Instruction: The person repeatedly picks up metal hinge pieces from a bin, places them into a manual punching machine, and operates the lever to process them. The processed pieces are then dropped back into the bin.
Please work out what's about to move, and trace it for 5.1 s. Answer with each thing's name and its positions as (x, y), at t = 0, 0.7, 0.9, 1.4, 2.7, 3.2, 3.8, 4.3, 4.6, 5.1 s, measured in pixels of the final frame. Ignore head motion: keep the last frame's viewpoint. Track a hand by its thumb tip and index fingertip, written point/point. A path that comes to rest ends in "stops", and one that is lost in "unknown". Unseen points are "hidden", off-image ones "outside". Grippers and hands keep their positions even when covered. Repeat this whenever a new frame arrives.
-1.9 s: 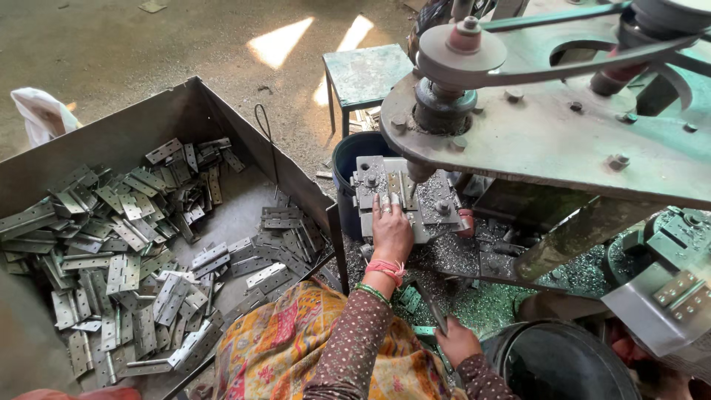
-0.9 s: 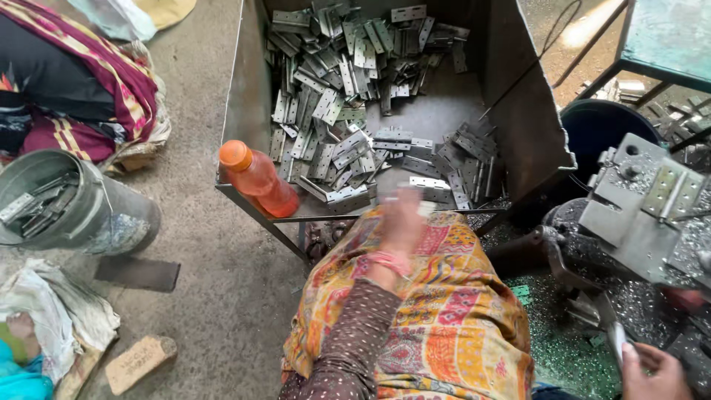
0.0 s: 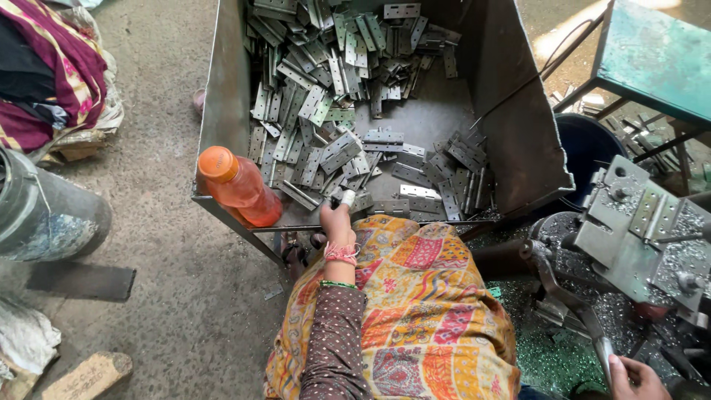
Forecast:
steel butt hinge: (349, 200) (544, 208) (629, 246) (632, 273) (633, 251) (641, 243) (642, 218) (633, 254) (634, 295) (593, 240)
metal machine lever handle: (602, 350) (600, 351) (605, 348) (601, 351) (575, 348) (574, 348) (571, 351) (594, 347) (618, 350) (604, 354)
left hand: (351, 193)/(337, 189) (521, 228)/(537, 225) (604, 284)/(636, 266) (632, 312)/(630, 274) (631, 276)/(625, 255) (631, 272)/(626, 254) (633, 260)/(627, 246) (640, 289)/(627, 265) (628, 312)/(643, 301) (626, 274)/(645, 254)
right hand: (604, 347)/(617, 354) (603, 357)/(611, 359) (606, 359)/(612, 360) (574, 359)/(605, 366) (555, 358)/(574, 371) (553, 359)/(570, 372) (550, 362)/(565, 374) (598, 358)/(622, 357) (626, 363)/(665, 363) (619, 365)/(645, 363)

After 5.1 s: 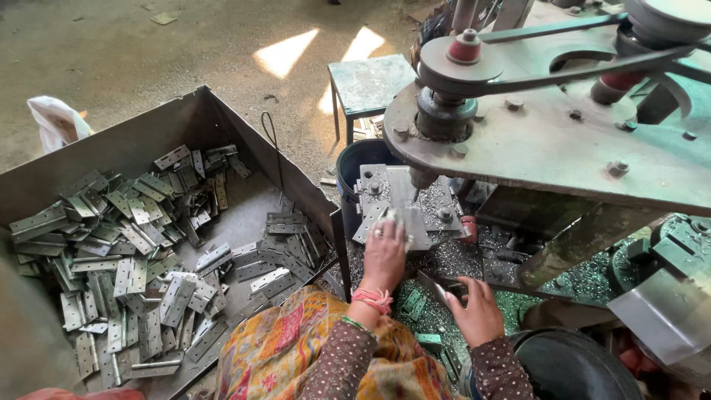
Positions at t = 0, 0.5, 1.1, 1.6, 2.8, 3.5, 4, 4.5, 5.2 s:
steel butt hinge: (381, 223) (412, 228) (408, 218) (405, 217) (400, 193) (401, 182) stops
steel butt hinge: (177, 301) (177, 301) (177, 301) (177, 301) (177, 301) (177, 301) (159, 296) (198, 302) (202, 310)
metal machine lever handle: (441, 292) (440, 290) (439, 310) (438, 320) (442, 300) (453, 293) (456, 287) (459, 282) (455, 291)
left hand: (401, 234)/(400, 214) (417, 251)/(408, 229) (408, 237)/(400, 220) (408, 240)/(401, 223) (401, 225)/(401, 219) (326, 271)/(323, 258) (208, 285)/(186, 282) (226, 308)/(222, 300) (223, 313)/(212, 307)
right hand: (450, 293)/(464, 277) (449, 295)/(460, 282) (434, 326)/(449, 324) (429, 333)/(444, 319) (437, 318)/(454, 316) (441, 308)/(460, 310) unknown

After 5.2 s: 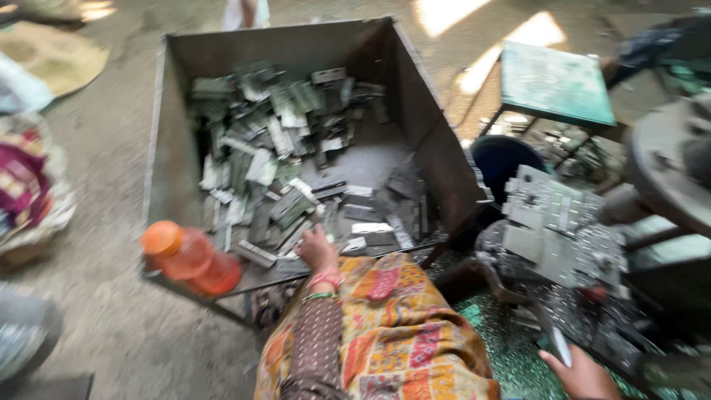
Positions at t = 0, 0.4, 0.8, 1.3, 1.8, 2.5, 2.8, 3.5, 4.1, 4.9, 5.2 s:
steel butt hinge: (314, 231) (363, 223) (567, 253) (582, 257) (575, 249) (572, 237) (576, 239) (573, 213) (571, 275) (538, 229) (573, 265)
metal machine lever handle: (560, 343) (548, 341) (551, 343) (550, 344) (549, 342) (533, 351) (533, 354) (538, 348) (557, 346) (560, 338) (562, 338)
left hand: (324, 241)/(318, 231) (373, 229)/(363, 220) (542, 280)/(557, 259) (559, 284)/(562, 252) (565, 273)/(551, 248) (555, 256)/(552, 238) (553, 260)/(550, 248) (555, 249)/(549, 242) (553, 302)/(552, 285) (530, 258)/(539, 230) (570, 293)/(558, 260)
right hand: (539, 348)/(560, 353) (535, 352)/(556, 359) (537, 350)/(559, 359) (533, 353)/(558, 360) (534, 354)/(557, 360) (521, 362)/(535, 370) (521, 361)/(537, 367) (523, 363)/(540, 371) (559, 347)/(576, 343) (570, 347)/(586, 341) (569, 348)/(586, 343)

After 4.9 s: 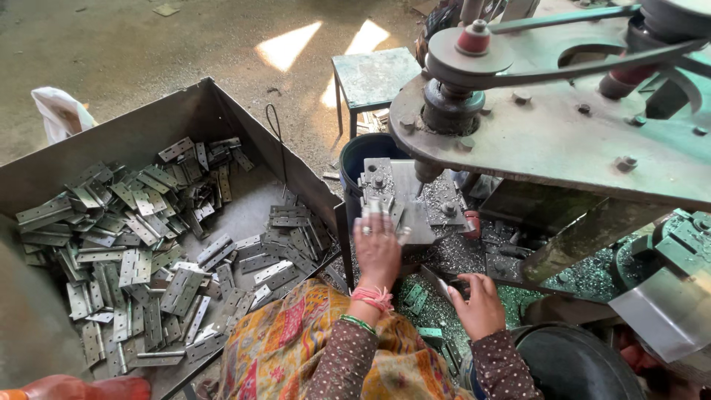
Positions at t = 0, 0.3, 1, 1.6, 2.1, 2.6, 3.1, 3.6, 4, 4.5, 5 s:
steel butt hinge: (380, 211) (417, 227) (413, 218) (410, 199) (407, 192) (405, 183) stops
steel butt hinge: (238, 307) (238, 307) (238, 307) (238, 307) (238, 307) (227, 308) (219, 309) (265, 264) (401, 230) (411, 219) (411, 220)
metal machine lever handle: (443, 288) (445, 287) (444, 314) (449, 299) (448, 300) (445, 312) (461, 293) (452, 301) (448, 300) (448, 295) (447, 315)
left hand: (390, 236)/(385, 211) (428, 249)/(410, 227) (411, 236)/(406, 220) (411, 225)/(405, 216) (411, 224)/(407, 214) (397, 245)/(391, 234) (226, 320)/(216, 309) (286, 266)/(287, 255) (407, 252)/(406, 225) (416, 242)/(409, 225) (414, 240)/(408, 223)
right hand: (451, 291)/(462, 279) (451, 293)/(462, 281) (436, 327)/(454, 315) (440, 316)/(458, 315) (442, 318)/(459, 318) (438, 324)/(458, 326) (454, 306)/(469, 294) (443, 310)/(456, 298) (439, 310)/(455, 300) (439, 308)/(459, 302) (441, 326)/(456, 324)

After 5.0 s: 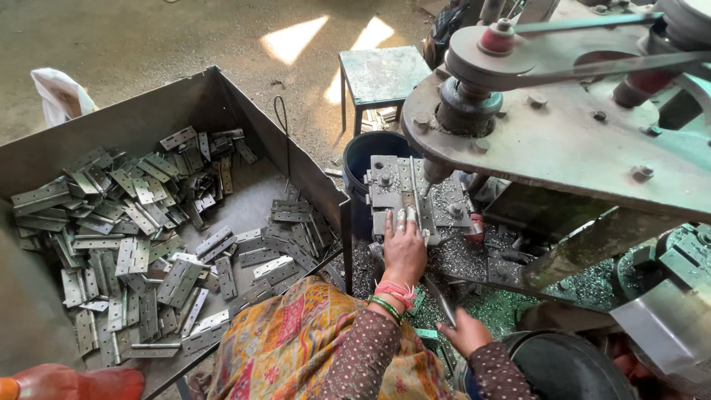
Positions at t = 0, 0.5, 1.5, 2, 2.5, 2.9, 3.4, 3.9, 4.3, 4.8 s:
steel butt hinge: (418, 211) (416, 197) (410, 171) (426, 239) (395, 210) (400, 210) (422, 219) (418, 209) stops
metal machine lever handle: (447, 308) (447, 306) (443, 306) (452, 285) (451, 291) (452, 288) (452, 291) (447, 299) (447, 303) (447, 306)
left hand: (418, 232)/(412, 215) (421, 224)/(412, 214) (413, 211)/(409, 213) (424, 259)/(422, 242) (401, 219)/(397, 213) (408, 223)/(397, 201) (426, 240)/(416, 218) (421, 228)/(414, 212) stops
right hand: (440, 319)/(456, 317) (438, 315)/(453, 314) (436, 320)/(450, 318) (443, 295)/(458, 287) (444, 298)/(459, 293) (444, 298)/(460, 295) (442, 302)/(459, 296) (443, 314)/(455, 311) stops

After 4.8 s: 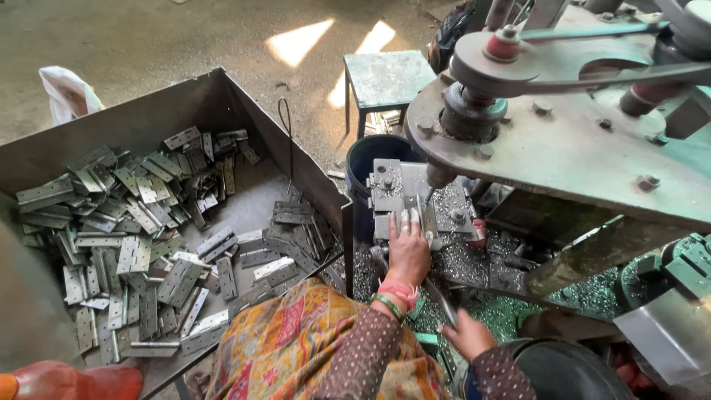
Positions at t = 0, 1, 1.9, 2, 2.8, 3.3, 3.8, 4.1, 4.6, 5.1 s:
steel butt hinge: (420, 216) (417, 193) (420, 178) stops
steel butt hinge: (179, 282) (179, 282) (179, 282) (179, 282) (170, 278) (270, 236) (430, 227) (431, 217) (427, 212) (423, 201)
metal machine lever handle: (448, 311) (449, 310) (468, 293) (467, 293) (461, 296) (457, 298) (456, 296) (458, 295) (452, 314) (449, 313)
left hand: (420, 234)/(416, 216) (418, 229)/(416, 223) (298, 275)/(285, 261) (226, 284)/(211, 267) (175, 283)/(171, 282) (275, 249)/(264, 241) (435, 258)/(427, 232) (436, 243)/(427, 225) (424, 233)/(422, 215) (420, 227)/(418, 215)
right hand: (441, 322)/(455, 320) (441, 322)/(457, 321) (453, 304)/(473, 299) unknown

